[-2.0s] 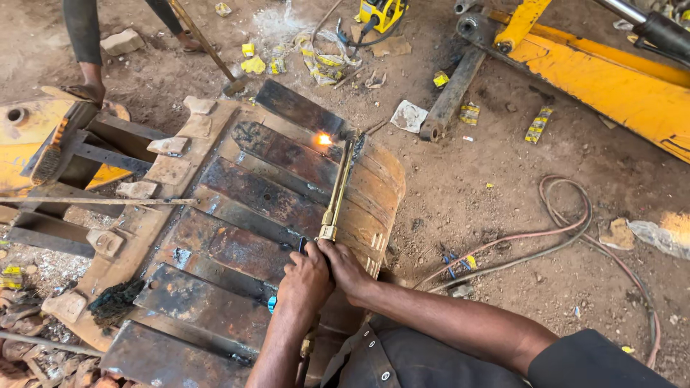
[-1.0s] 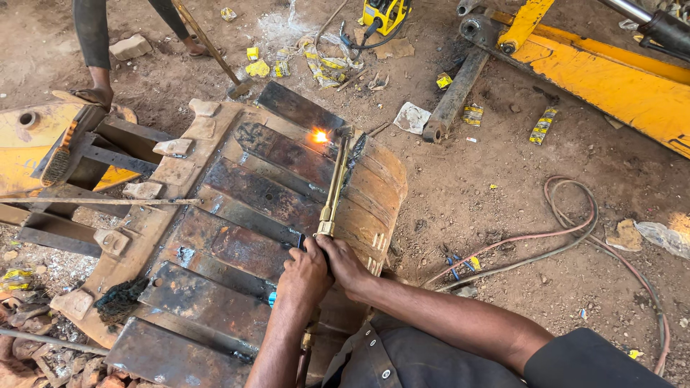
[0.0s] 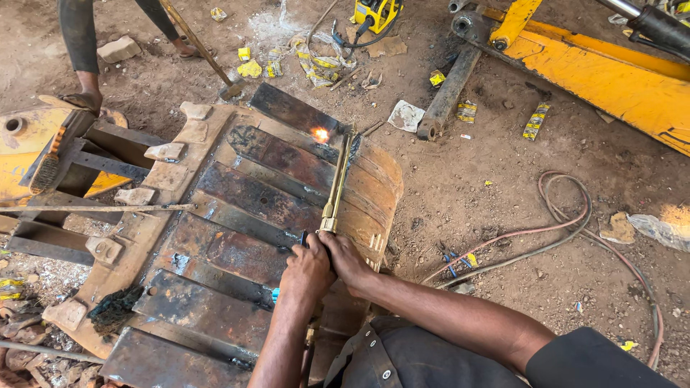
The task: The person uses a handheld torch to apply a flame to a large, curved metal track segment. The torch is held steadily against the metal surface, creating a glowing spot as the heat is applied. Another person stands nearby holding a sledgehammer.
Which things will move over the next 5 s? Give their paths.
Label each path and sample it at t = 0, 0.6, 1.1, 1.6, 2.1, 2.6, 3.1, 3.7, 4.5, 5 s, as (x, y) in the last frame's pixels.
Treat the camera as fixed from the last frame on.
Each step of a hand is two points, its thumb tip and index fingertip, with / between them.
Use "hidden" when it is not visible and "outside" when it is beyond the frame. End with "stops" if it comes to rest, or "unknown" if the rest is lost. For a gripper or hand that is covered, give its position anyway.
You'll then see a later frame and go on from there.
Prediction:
right hand: (323, 233)/(314, 248) (325, 225)/(315, 242) (319, 232)/(311, 246) (314, 241)/(310, 252) (315, 243)/(310, 254) (313, 245)/(310, 256) (316, 236)/(313, 245) stops

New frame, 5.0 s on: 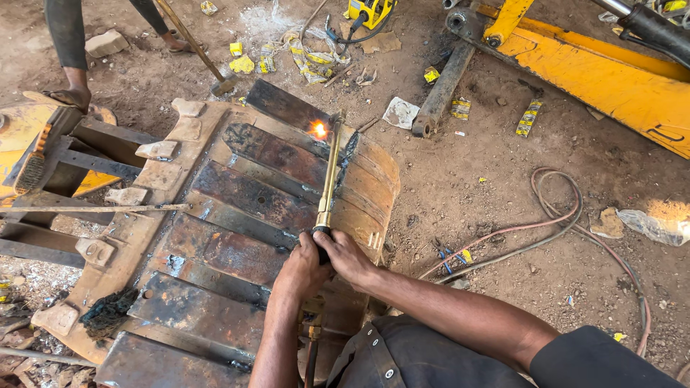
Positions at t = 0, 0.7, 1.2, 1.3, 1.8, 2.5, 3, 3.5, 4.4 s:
brass gas torch: (326, 206) (326, 200) (326, 198) (326, 196) (327, 196) (327, 192) (332, 187) stops
left hand: (328, 269)/(307, 244) (332, 261)/(309, 240) (333, 260)/(310, 240) (332, 258)/(310, 237) (332, 258)/(310, 236) (334, 255)/(310, 232) (336, 248)/(315, 226) (337, 243)/(314, 219) (337, 242)/(315, 219)
right hand: (316, 234)/(317, 246) (317, 227)/(316, 242) (317, 224)/(318, 240) (318, 223)/(318, 238) (318, 221)/(317, 237) (320, 219)/(320, 236) (323, 210)/(323, 228) stops

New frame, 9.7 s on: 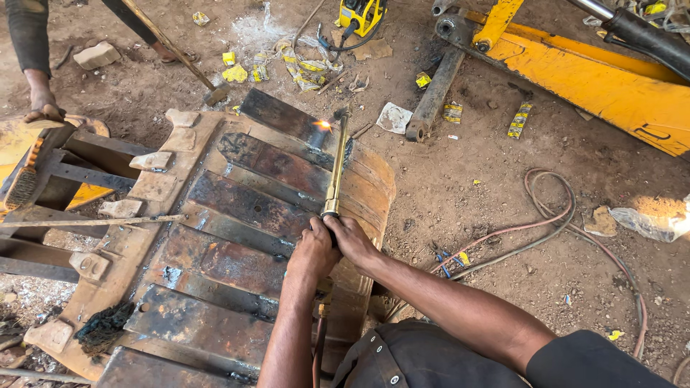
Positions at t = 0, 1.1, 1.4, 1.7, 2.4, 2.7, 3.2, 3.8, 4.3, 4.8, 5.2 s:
brass gas torch: (333, 194) (330, 199) (331, 195) (330, 196) (331, 201) (329, 202) (332, 199) (331, 195) (327, 207) (329, 205) (331, 200)
left hand: (340, 250)/(316, 229) (336, 255)/(315, 237) (338, 251)/(315, 233) (336, 252)/(314, 233) (338, 259)/(315, 238) (335, 260)/(314, 240) (340, 258)/(318, 236) (338, 250)/(318, 232) (335, 265)/(313, 245) (337, 263)/(315, 244) (340, 259)/(317, 238)
right hand: (328, 218)/(321, 231) (325, 223)/(321, 239) (326, 220)/(320, 235) (325, 221)/(320, 235) (326, 226)/(322, 240) (324, 227)/(321, 243) (327, 223)/(324, 238) (326, 220)/(325, 237) (323, 233)/(321, 248) (323, 230)/(324, 248) (327, 225)/(326, 243)

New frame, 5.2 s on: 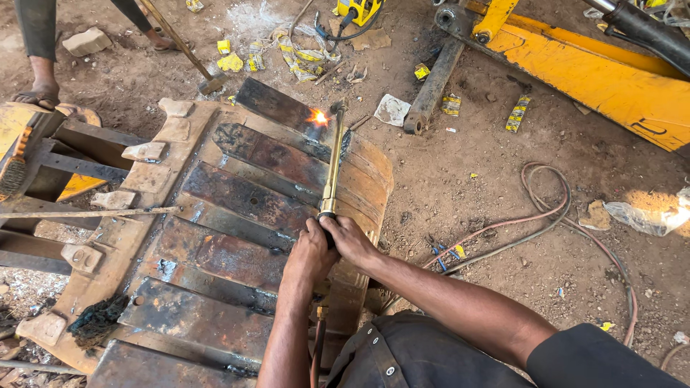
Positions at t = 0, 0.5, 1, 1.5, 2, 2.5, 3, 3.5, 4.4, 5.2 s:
brass gas torch: (329, 193) (326, 203) (324, 199) (327, 192) (321, 204) (323, 206) (329, 193) (324, 201) (321, 202) (324, 195)
left hand: (337, 252)/(315, 231) (333, 262)/(312, 242) (332, 257)/(311, 239) (335, 249)/(314, 231) (332, 261)/(307, 242) (333, 266)/(308, 245) (336, 254)/(314, 232) (333, 262)/(308, 241) (330, 258)/(307, 240) (333, 253)/(310, 233)
right hand: (324, 218)/(323, 236) (319, 229)/(318, 244) (319, 225)/(321, 242) (321, 216)/(321, 233) (315, 230)/(315, 244) (317, 233)/(318, 248) (322, 220)/(320, 234) (316, 229)/(316, 243) (315, 229)/(315, 240) (318, 223)/(317, 234)

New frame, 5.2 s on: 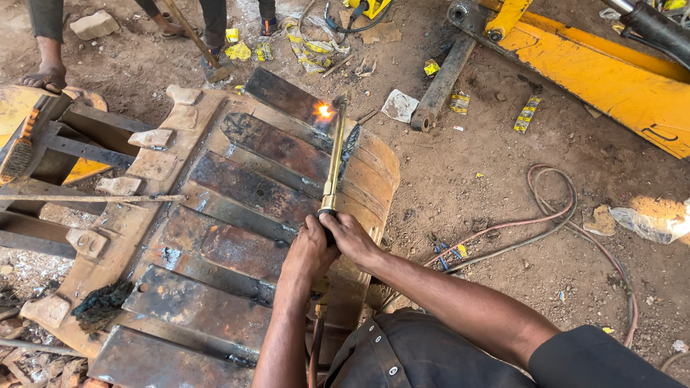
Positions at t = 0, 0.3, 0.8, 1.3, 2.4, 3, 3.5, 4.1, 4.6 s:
brass gas torch: (330, 190) (326, 197) (324, 202) (330, 191) (324, 207) (319, 218) (322, 206) (327, 192) (322, 200)
left hand: (336, 248)/(314, 227) (335, 256)/(310, 235) (331, 262)/(308, 241) (338, 246)/(314, 228) (333, 267)/(308, 245) (328, 285)/(301, 257) (330, 265)/(307, 245) (337, 248)/(312, 230) (330, 259)/(306, 239)
right hand: (323, 217)/(321, 228) (319, 225)/(317, 236) (317, 231)/(316, 243) (324, 217)/(323, 233) (318, 234)/(317, 247) (311, 248)/(311, 259) (315, 234)/(317, 245) (321, 217)/(320, 230) (315, 229)/(316, 241)

